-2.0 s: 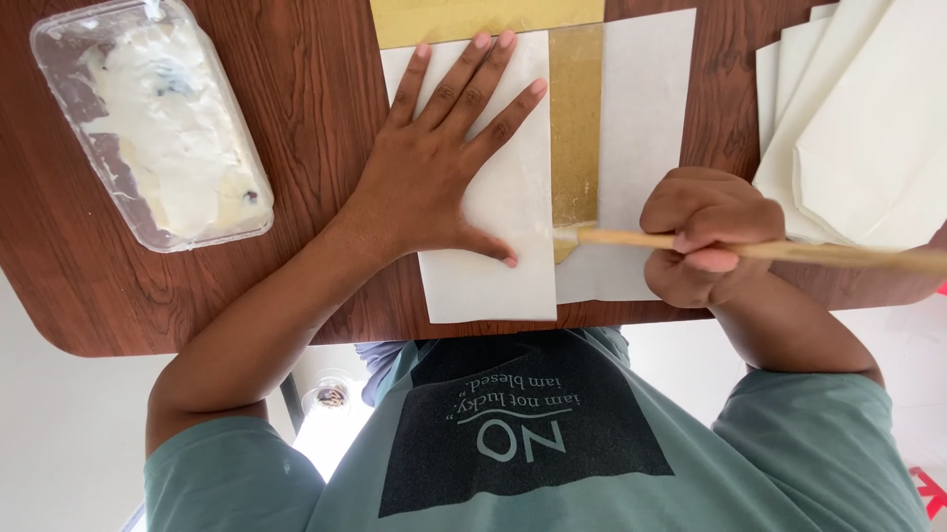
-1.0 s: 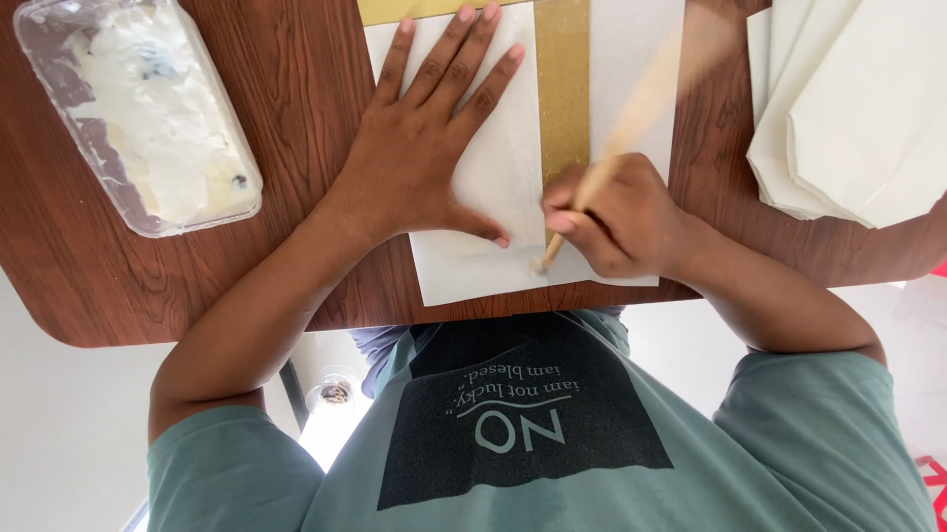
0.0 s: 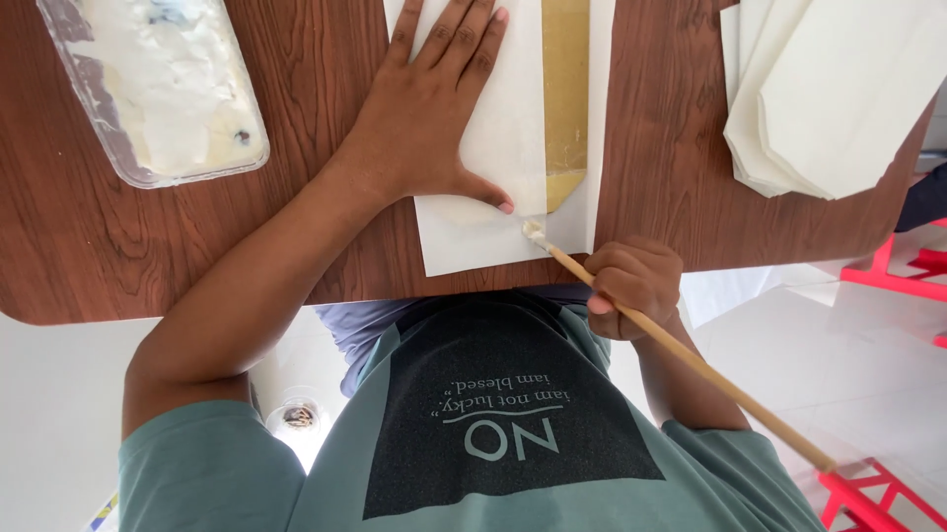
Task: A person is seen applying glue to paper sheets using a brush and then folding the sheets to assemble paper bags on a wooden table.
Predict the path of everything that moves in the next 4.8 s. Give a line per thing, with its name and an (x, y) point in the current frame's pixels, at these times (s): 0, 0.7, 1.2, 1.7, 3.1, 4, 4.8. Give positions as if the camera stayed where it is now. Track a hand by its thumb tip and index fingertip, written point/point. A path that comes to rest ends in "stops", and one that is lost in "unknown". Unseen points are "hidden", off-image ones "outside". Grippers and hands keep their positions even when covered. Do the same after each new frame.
wooden glue brush: (673, 347) (724, 341) (718, 327) (721, 324) (737, 235) (771, 282) (243, 204)
white paper sheet for a bag: (512, 118) (526, 130) (526, 130) (526, 130) (526, 130) (519, 138) (511, 116)
left hand: (516, 215)/(501, 11) (519, 217)/(504, 11) (518, 217)/(506, 15) (517, 216)/(506, 18) (526, 218)/(508, 7) (523, 238)/(553, 50) (122, 235)/(128, 240)
right hand: (597, 307)/(610, 295) (634, 289)/(614, 270) (618, 275)/(608, 261) (631, 271)/(620, 253) (636, 225)/(617, 229) (730, 266)/(734, 258) (381, 134)/(394, 128)

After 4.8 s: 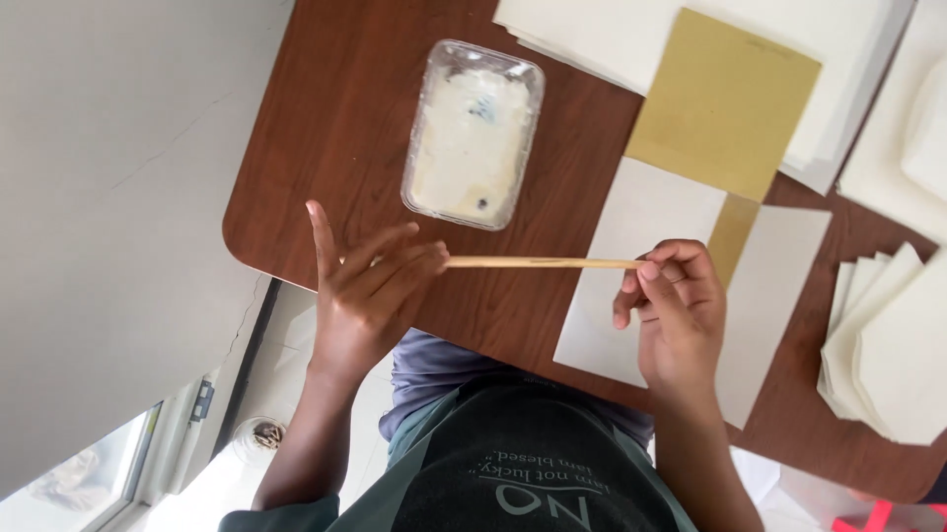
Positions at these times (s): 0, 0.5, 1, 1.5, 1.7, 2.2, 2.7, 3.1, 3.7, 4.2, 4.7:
wooden glue brush: (496, 262) (456, 154) (453, 146) stops
white paper sheet for a bag: (684, 284) (684, 284) (684, 284) (677, 287) (671, 287) (662, 280) (662, 281) (674, 277) stops
left hand: (432, 253)/(443, 259) (414, 138)/(419, 135) (571, 283)/(572, 261) (656, 308)/(692, 248) (677, 281)/(702, 222) (679, 265)/(696, 224) (671, 241)/(693, 223) (681, 240)/(703, 218) stops
right hand: (646, 268)/(654, 267) (640, 201)/(604, 168) (846, 258)/(864, 250) (811, 262)/(818, 268) (783, 262)/(782, 257) (769, 261)/(765, 282) (744, 239)/(751, 260) (751, 235)/(754, 257) (746, 233)/(748, 254) (741, 229)/(745, 253) (744, 234)/(758, 261)

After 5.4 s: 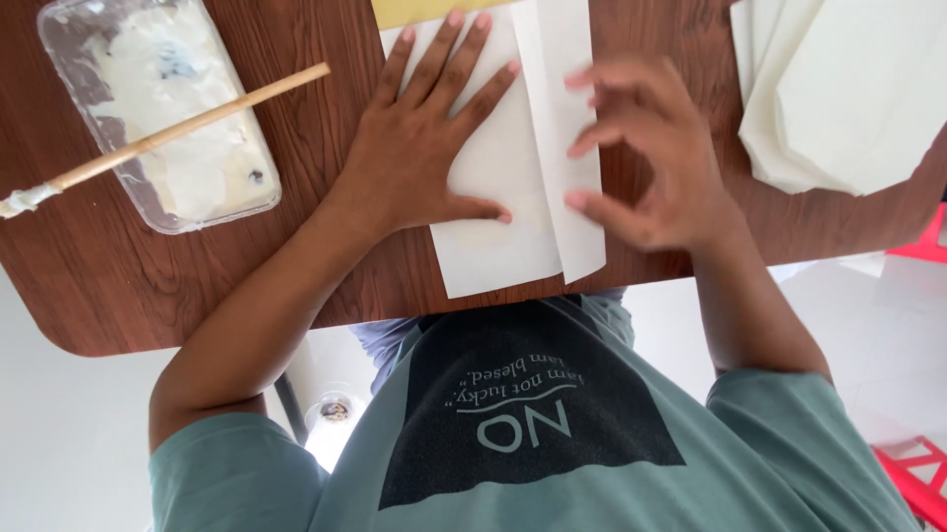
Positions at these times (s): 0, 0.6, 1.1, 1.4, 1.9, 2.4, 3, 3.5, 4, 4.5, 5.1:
white paper sheet for a bag: (503, 148) (507, 151) (506, 149) (505, 146) (503, 147) (501, 153) (501, 153) (501, 153) (489, 142) (496, 147) (483, 177)
left hand: (518, 222)/(518, 63) (519, 225)/(514, 61) (519, 225)/(512, 61) (519, 229)/(513, 60) (516, 226)/(513, 59) (520, 175)/(506, 48) (484, 121)/(493, 43) (515, 161)/(507, 55) (491, 277)/(503, 239) (449, 257)/(484, 225) (488, 267)/(483, 225)
right hand: (565, 200)/(575, 159) (577, 253)/(579, 258) (554, 259)/(569, 276) (552, 259)/(569, 275) (547, 263)/(562, 275) (566, 277)/(567, 240) (513, 214)/(522, 98) (574, 326)/(563, 263) (604, 227)/(603, 191) (597, 232)/(591, 211) (560, 215)/(564, 215)

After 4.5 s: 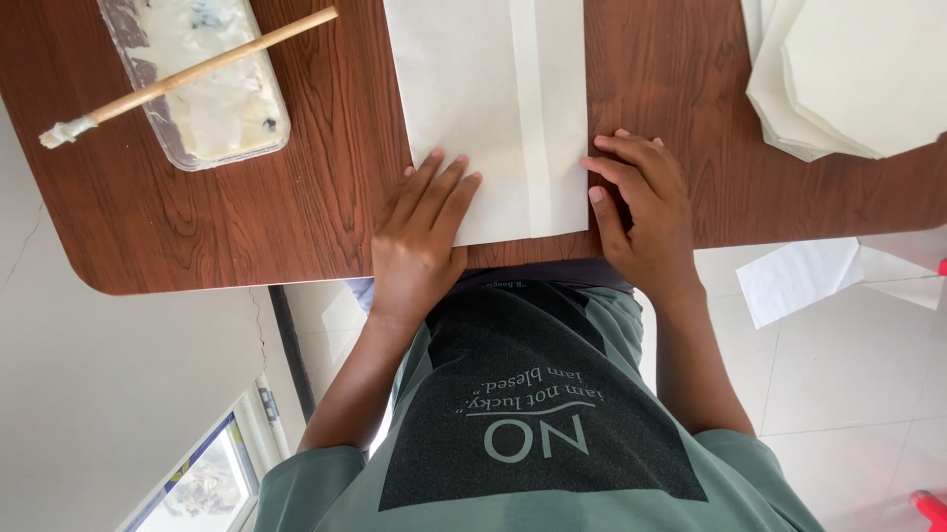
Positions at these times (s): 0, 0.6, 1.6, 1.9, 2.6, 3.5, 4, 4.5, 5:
white paper sheet for a bag: (494, 100) (479, 126) (481, 86) (481, 80) (484, 81) (482, 83) (483, 88) (482, 83) (482, 79)
left hand: (444, 205)/(477, 170) (473, 197)/(473, 162) (469, 76)/(465, 87) (471, 76)/(466, 88) (443, 96)/(428, 107) (435, 103)/(424, 108) (432, 114)/(428, 118) (432, 116)/(443, 120) (435, 116)/(447, 119)
right hand: (590, 182)/(585, 161) (553, 162)/(558, 164) (500, 83)/(517, 95) (493, 70)/(503, 79) (508, 98)/(532, 92) (524, 104)/(533, 96) (533, 106)/(537, 99) (512, 110)/(521, 112) (497, 130)/(495, 142)

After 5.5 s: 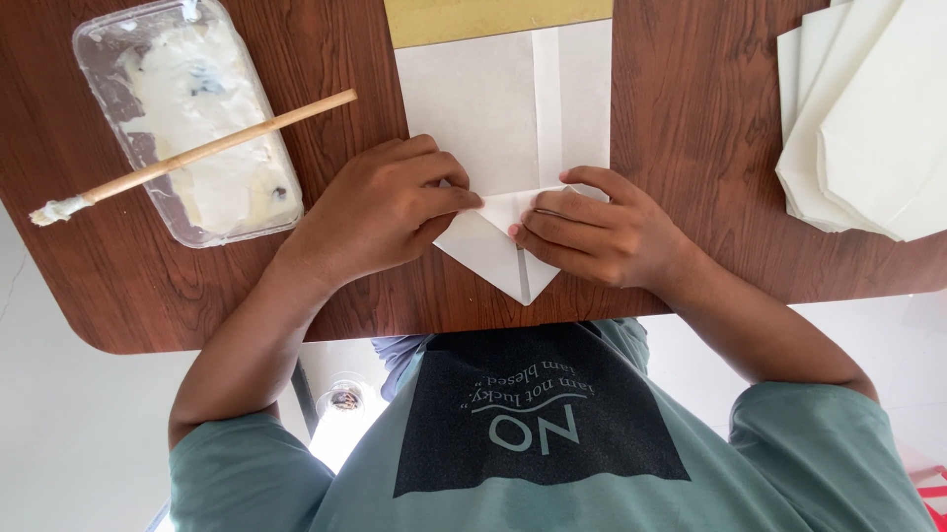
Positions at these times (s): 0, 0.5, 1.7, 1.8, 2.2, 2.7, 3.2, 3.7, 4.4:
wooden glue brush: (194, 155) (194, 155) (194, 155) (194, 155) (194, 155) (194, 155) (171, 171) (369, 34) (274, 140)
left hand: (457, 200)/(464, 209) (443, 248)/(474, 214) (461, 267)/(487, 250) (456, 259)/(495, 234) (468, 223)/(488, 176) (473, 209)/(494, 151) (469, 212)/(488, 156) (470, 217)/(486, 156) (479, 216)/(489, 154)
right hand: (523, 234)/(524, 237) (517, 270)/(509, 237) (538, 261)/(520, 225) (539, 262)/(518, 215) (535, 270)/(525, 212) (507, 199)/(511, 186) (251, 135)/(278, 134) outside (288, 170)/(319, 133)

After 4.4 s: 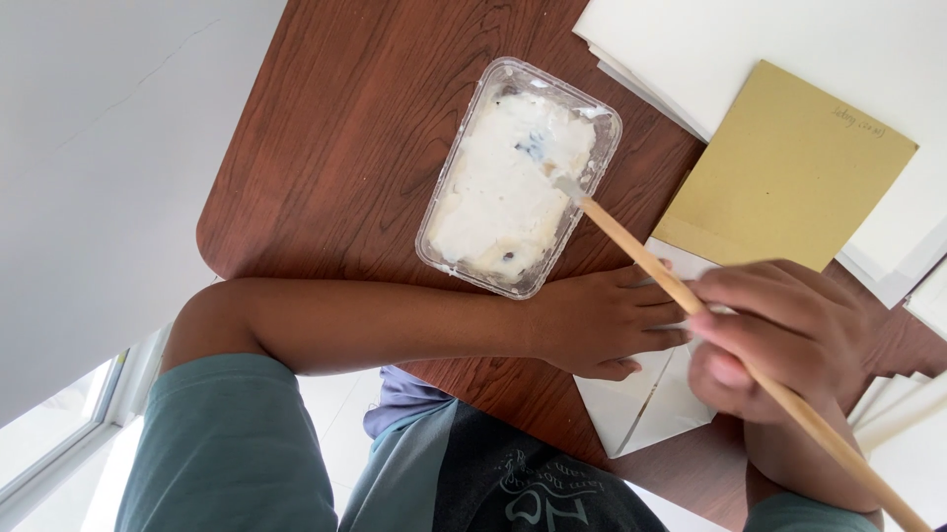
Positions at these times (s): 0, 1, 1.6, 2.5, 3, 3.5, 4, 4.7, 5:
wooden glue brush: (710, 325) (715, 330) (741, 334) (809, 253) outside outside outside (848, 531) (844, 495)
left hand: (637, 368)/(682, 335) (640, 367)/(680, 332) (643, 365)/(687, 332) (647, 362)/(701, 338) (646, 381)/(708, 342) (643, 410)/(735, 351) (646, 410)/(741, 349) (651, 415)/(741, 340) (647, 413)/(742, 341)
right hand: (725, 365)/(705, 318) (713, 341)/(706, 314) (735, 344)/(705, 312) outside/(909, 264) outside outside/(858, 521) outside/(761, 517) (838, 522)/(817, 496) (832, 485)/(794, 443)

